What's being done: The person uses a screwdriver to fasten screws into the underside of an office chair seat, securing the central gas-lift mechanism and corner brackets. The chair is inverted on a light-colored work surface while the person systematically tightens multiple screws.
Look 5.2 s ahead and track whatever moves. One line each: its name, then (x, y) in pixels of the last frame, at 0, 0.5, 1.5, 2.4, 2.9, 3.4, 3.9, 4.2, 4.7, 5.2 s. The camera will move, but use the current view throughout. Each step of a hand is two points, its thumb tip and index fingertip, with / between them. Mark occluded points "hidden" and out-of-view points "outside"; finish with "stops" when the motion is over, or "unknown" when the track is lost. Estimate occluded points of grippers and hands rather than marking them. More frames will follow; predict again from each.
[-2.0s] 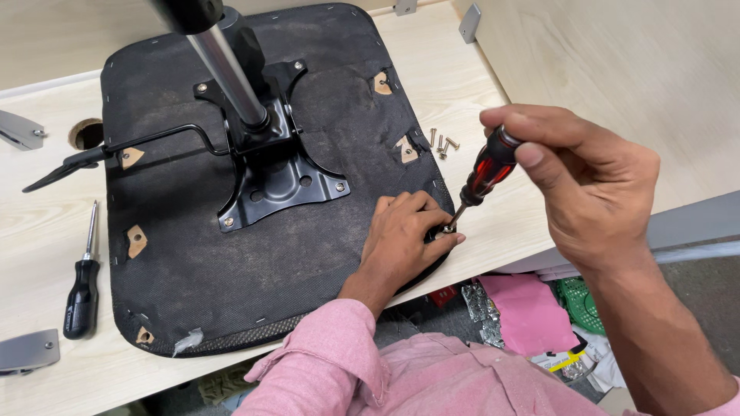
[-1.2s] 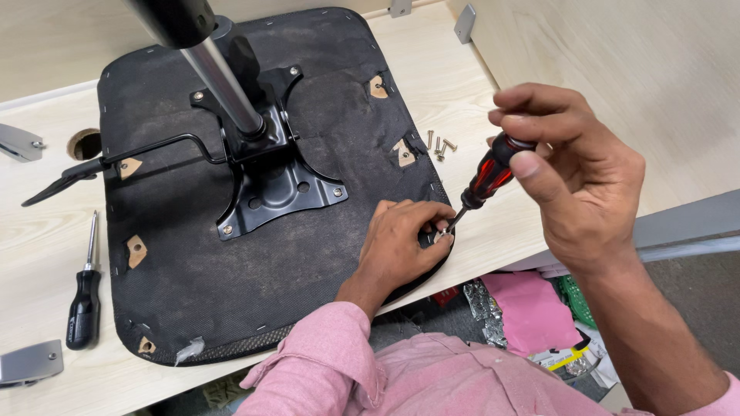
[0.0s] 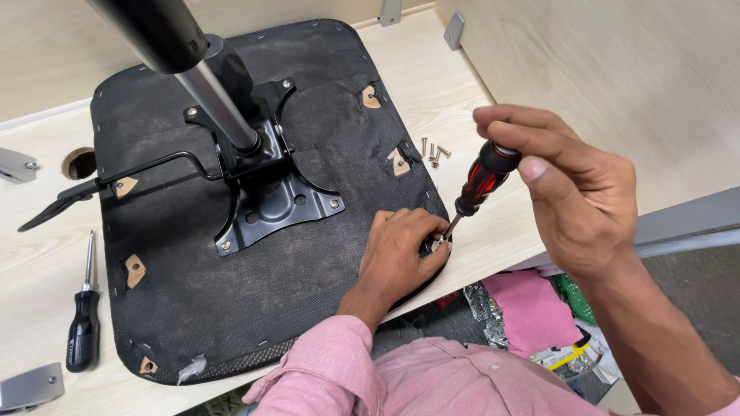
right hand: (522, 168)/(507, 145) (504, 170)/(489, 146) (510, 163)/(515, 137) (508, 164)/(516, 134) (504, 176)/(513, 148) (500, 167)/(506, 136) (516, 168)/(522, 141) (520, 170)/(517, 151) stops

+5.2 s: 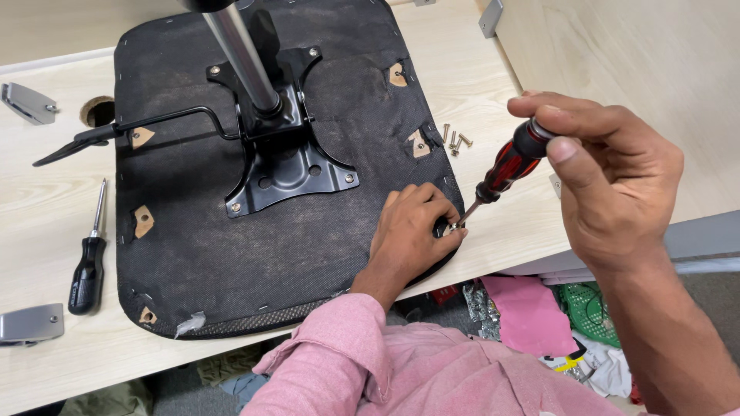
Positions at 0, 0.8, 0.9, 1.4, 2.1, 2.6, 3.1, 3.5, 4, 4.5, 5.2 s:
red and black screwdriver: (504, 171) (496, 162) (496, 163) (504, 174) (499, 172) (501, 181) (510, 193) (516, 200) (527, 189) (520, 198) (520, 195)
right hand: (553, 149)/(549, 128) (531, 138)/(527, 111) (527, 142)/(525, 116) (538, 159)/(533, 137) (518, 147)/(514, 124) (508, 162)/(510, 137) (510, 164)/(512, 140) (525, 173)/(513, 144) (527, 162)/(535, 136) (532, 167)/(540, 152) (566, 177)/(560, 160)

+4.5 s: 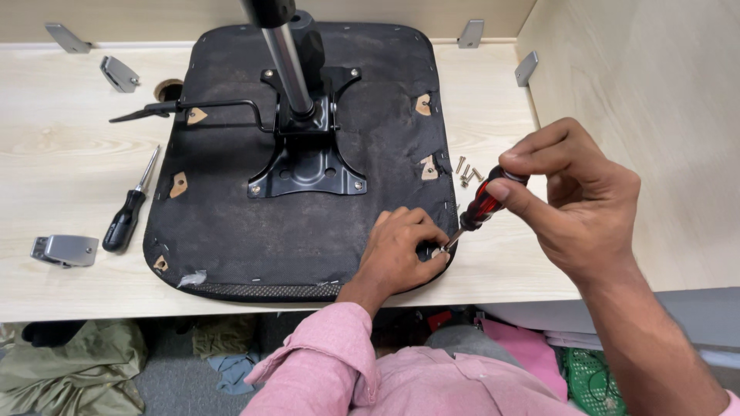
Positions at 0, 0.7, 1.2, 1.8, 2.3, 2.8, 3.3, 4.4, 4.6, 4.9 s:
red and black screwdriver: (481, 208) (482, 205) (461, 206) (467, 219) (459, 217) (463, 216) (461, 215) (460, 209) stops
right hand: (496, 182)/(505, 169) (524, 196)/(520, 180) (496, 196)/(493, 177) (480, 195)/(499, 186) (468, 194)/(482, 187) (471, 192)/(489, 184) (471, 187)/(489, 181) (483, 190)/(493, 176) (474, 188)/(492, 185) (496, 189)/(497, 171)

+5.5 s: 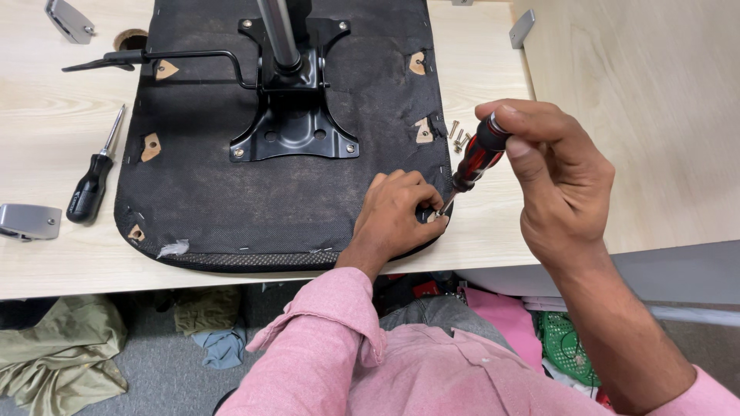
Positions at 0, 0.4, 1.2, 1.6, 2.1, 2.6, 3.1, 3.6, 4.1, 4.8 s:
red and black screwdriver: (475, 163) (468, 174) (466, 167) (476, 169) (474, 173) (479, 172) (489, 167) (490, 169) (502, 161) (486, 165)
left hand: (442, 221)/(437, 213) (443, 223)/(436, 213) (453, 233)/(437, 218) (454, 213)/(441, 213) (455, 213)/(445, 198) (447, 216)/(447, 201) (444, 222)/(446, 202) (454, 210)/(446, 205) (447, 215)/(445, 206) (452, 211)/(447, 202)
right hand: (511, 143)/(503, 126) (476, 157)/(483, 136) (485, 151)/(482, 116) (483, 141)/(493, 118) (480, 153)/(482, 119) (483, 155)/(487, 113) (492, 135)/(500, 109) (504, 135)/(506, 111) (553, 137)/(535, 92) (514, 147)/(503, 109)

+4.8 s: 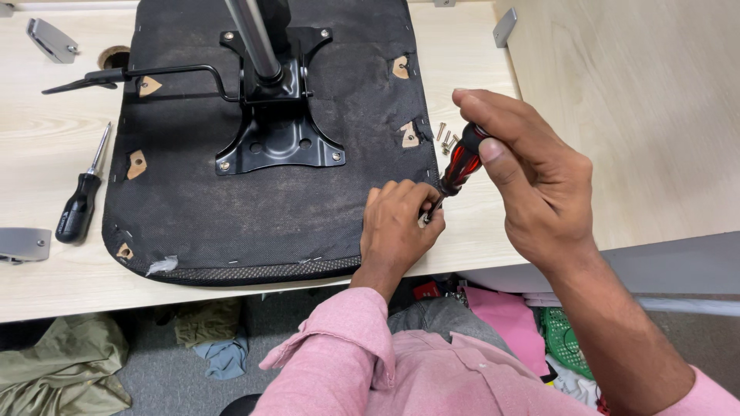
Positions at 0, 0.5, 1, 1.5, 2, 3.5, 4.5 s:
red and black screwdriver: (460, 168) (453, 170) (451, 163) (453, 165) (447, 177) (462, 175) (454, 177)
left hand: (440, 213)/(434, 204) (437, 213)/(425, 205) (431, 225)/(429, 214) (438, 221)/(423, 216) (433, 227)/(425, 217) stops
right hand: (486, 149)/(472, 111) (469, 158)/(465, 122) (470, 151)/(466, 115) (474, 143)/(472, 120) (448, 152)/(456, 135) (466, 149)/(477, 124) (459, 155)/(464, 136)

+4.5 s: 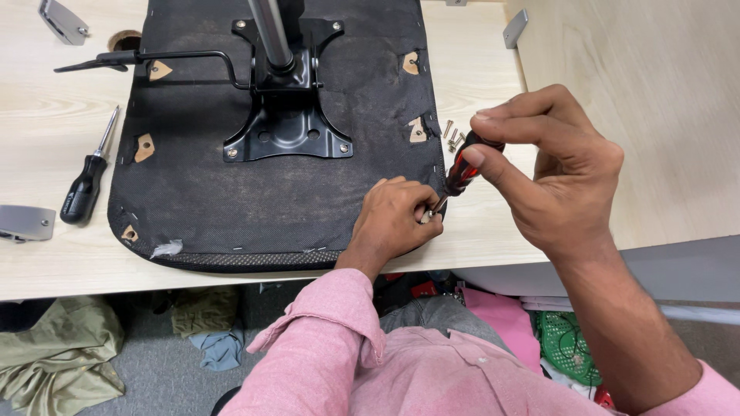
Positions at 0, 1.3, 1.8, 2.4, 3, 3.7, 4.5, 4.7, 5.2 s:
red and black screwdriver: (464, 170) (467, 164) (470, 164) (470, 171) (468, 164) (467, 166) (471, 166) (469, 167) (476, 161)
right hand: (469, 149)/(475, 130) (497, 148)/(485, 123) (495, 151)/(491, 121) (481, 161)/(488, 123) (492, 149)/(484, 125) (481, 151)/(480, 123) (490, 158)/(491, 131) (487, 157)/(489, 130) (509, 147)/(500, 121)

